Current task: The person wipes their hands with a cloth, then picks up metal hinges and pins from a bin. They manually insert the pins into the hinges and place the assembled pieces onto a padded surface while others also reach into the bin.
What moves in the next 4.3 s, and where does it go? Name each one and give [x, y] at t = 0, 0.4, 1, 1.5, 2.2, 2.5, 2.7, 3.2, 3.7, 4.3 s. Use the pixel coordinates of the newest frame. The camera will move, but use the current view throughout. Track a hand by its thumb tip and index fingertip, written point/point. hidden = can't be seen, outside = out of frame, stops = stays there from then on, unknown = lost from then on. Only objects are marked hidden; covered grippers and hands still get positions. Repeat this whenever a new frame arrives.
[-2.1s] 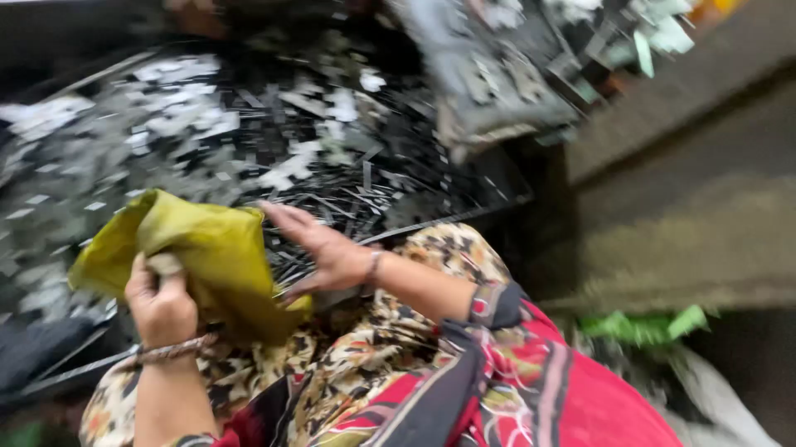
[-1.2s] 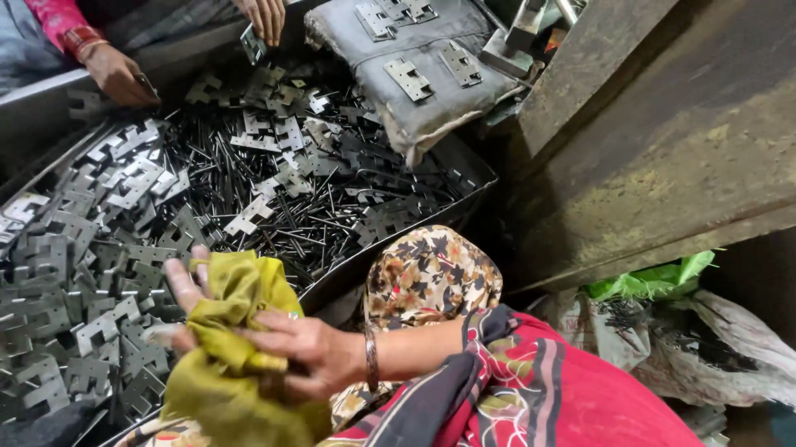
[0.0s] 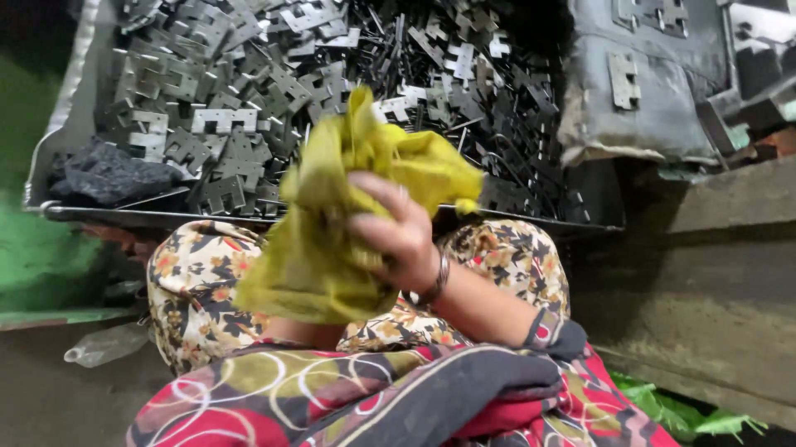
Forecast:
yellow-green cloth: [348, 211] [416, 202] [473, 199] [437, 164] [495, 164] [430, 202] [421, 199] [437, 186] [663, 189] [616, 194]
left hand: [315, 147]/[390, 112] [274, 143]/[348, 118] [434, 235]/[494, 202] [336, 177]/[433, 140] [442, 243]/[466, 186] [433, 204]/[429, 167] [423, 198]/[431, 184] [418, 216]/[431, 189] [437, 256]/[454, 230] [419, 246]/[431, 222]
right hand: [346, 241]/[344, 213] [425, 229]/[424, 218] [504, 183]/[510, 155] [426, 224]/[434, 185] [478, 157]/[476, 129] [405, 245]/[402, 211] [413, 265]/[403, 239] [468, 261]/[504, 193] [609, 207]/[629, 197] [588, 201]/[596, 211]

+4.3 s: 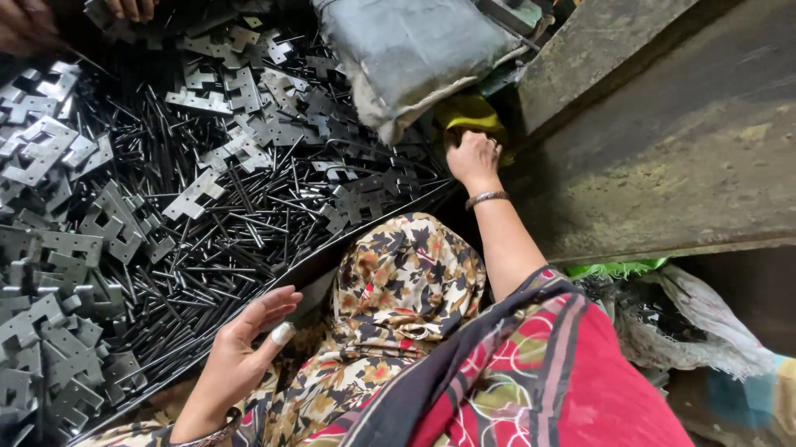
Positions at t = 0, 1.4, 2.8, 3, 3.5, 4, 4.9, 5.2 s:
yellow-green cloth: [470, 118] [456, 146] stops
notched metal hinge leaf: hidden hidden [275, 219] [280, 204] [220, 237] [198, 269] [379, 36] [379, 36]
notched metal hinge leaf: hidden hidden hidden [147, 265] [129, 334] [186, 281] [377, 45] [377, 45]
left hand: [289, 328]/[291, 290] [45, 385]/outside [154, 268]/[142, 265] [180, 259]/[173, 251] [159, 300]/[144, 281] [205, 293]/[203, 260] [124, 329]/[80, 332] [85, 347]/[67, 341]
right hand: [450, 141]/[464, 143] [367, 222]/[344, 182] [280, 200]/[282, 204] [297, 178]/[287, 192] [237, 256]/[225, 228] [236, 282]/[202, 264] [258, 186]/[220, 187] [260, 217]/[224, 227]

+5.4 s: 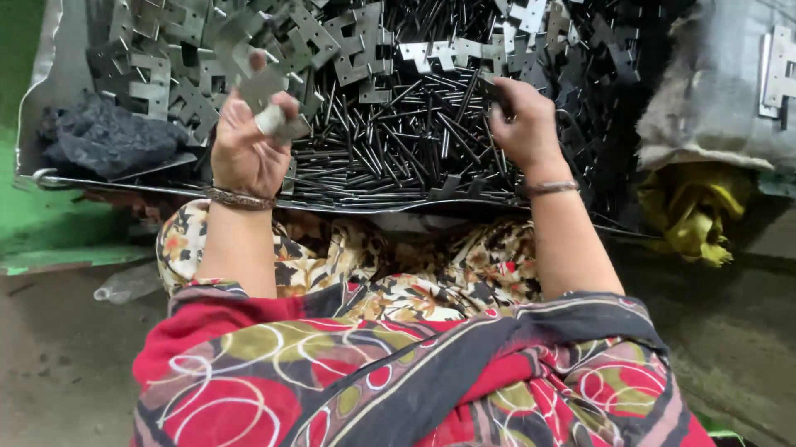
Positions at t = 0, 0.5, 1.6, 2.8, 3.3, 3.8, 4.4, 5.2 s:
notched metal hinge leaf: [495, 93] [515, 147] [607, 83] [739, 93] stops
notched metal hinge leaf: [266, 93] [418, 159] [600, 83] [733, 96] stops
notched metal hinge leaf: hidden hidden hidden [511, 165] [506, 144] [438, 175] [573, 163] outside
notched metal hinge leaf: hidden hidden hidden [413, 189] [365, 148] [423, 178] [552, 159] outside
left hand: [274, 101]/[252, 62] [406, 148]/[410, 145] [308, 171]/[287, 127] [398, 177]/[403, 177] [391, 125]/[397, 115] [401, 163]/[362, 124] [246, 124]/[217, 103] [376, 144]/[386, 124]
right hand: [490, 110]/[486, 90] [517, 149]/[521, 136] [623, 124]/[641, 87] [519, 153]/[519, 129] [504, 165]/[503, 129] [449, 187]/[446, 147] [563, 177]/[567, 142] [592, 137]/[593, 118]

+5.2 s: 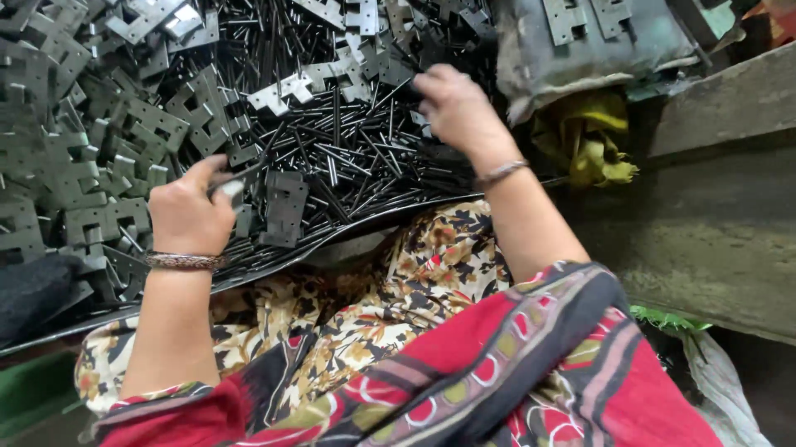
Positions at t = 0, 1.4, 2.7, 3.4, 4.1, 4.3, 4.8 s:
notched metal hinge leaf: hidden [408, 137] [374, 50] [329, 219] outside outside outside
notched metal hinge leaf: hidden hidden [247, 194] [323, 219] outside outside [619, 1]
notched metal hinge leaf: hidden hidden hidden hidden hidden [268, 147] [127, 197]
left hand: [222, 189]/[224, 165] [263, 152]/[262, 144] [259, 184]/[253, 153] [303, 193]/[326, 184] [291, 157]/[274, 133] [263, 152]/[257, 129] [32, 168]/[60, 141]
right hand: [431, 97]/[421, 79] [398, 153]/[399, 130] [402, 83]/[407, 68] [326, 238]/[290, 197] outside outside [445, 149]/[437, 106]

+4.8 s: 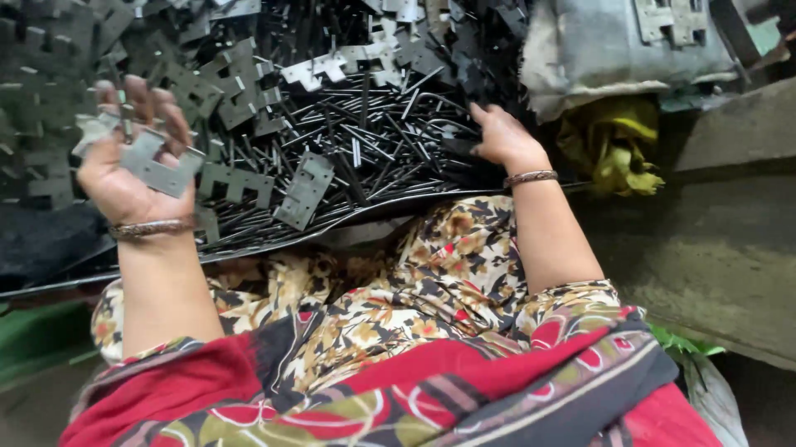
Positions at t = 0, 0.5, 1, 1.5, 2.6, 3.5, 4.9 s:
U-shaped metal tongs: hidden [477, 68] [425, 51] [325, 145] [482, 42] [355, 103] [352, 104]
notched metal hinge leaf: [162, 163] [258, 182] [282, 200] [286, 208] [296, 204] [286, 210] [289, 204]
left hand: [76, 124]/[105, 100] [270, 181]/[265, 156] [292, 199]/[293, 178] [297, 205]/[296, 186] [306, 202]/[300, 180] [297, 206]/[293, 189] [301, 200]/[299, 184]
right hand: [476, 152]/[473, 108] [471, 74]/[474, 78] [426, 106]/[428, 79] [310, 153]/[306, 129] [476, 39]/[492, 23] [327, 112]/[320, 87] [312, 119]/[316, 90]

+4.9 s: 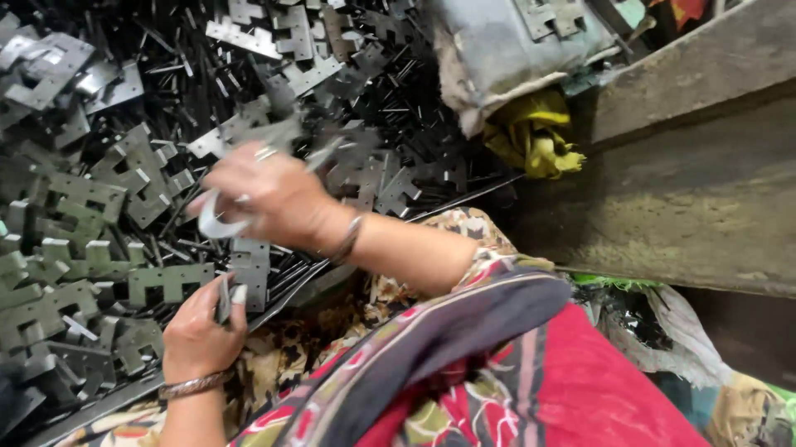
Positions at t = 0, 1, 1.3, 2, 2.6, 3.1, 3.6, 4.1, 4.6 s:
U-shaped metal tongs: [255, 186] [300, 94] [155, 230] [411, 73] [180, 201] [409, 50] [195, 78] outside outside
notched metal hinge leaf: [224, 300] [233, 292] [232, 298] [234, 300] [237, 290] [238, 287] [235, 280] [241, 290] [230, 285]
right hand: [216, 215]/[208, 187] [304, 101]/[304, 98] [105, 272]/[126, 216] [407, 69]/[417, 84] [150, 222]/[155, 160] [395, 59]/[406, 73] [181, 84]/[184, 68] outside [241, 210]/[215, 166]

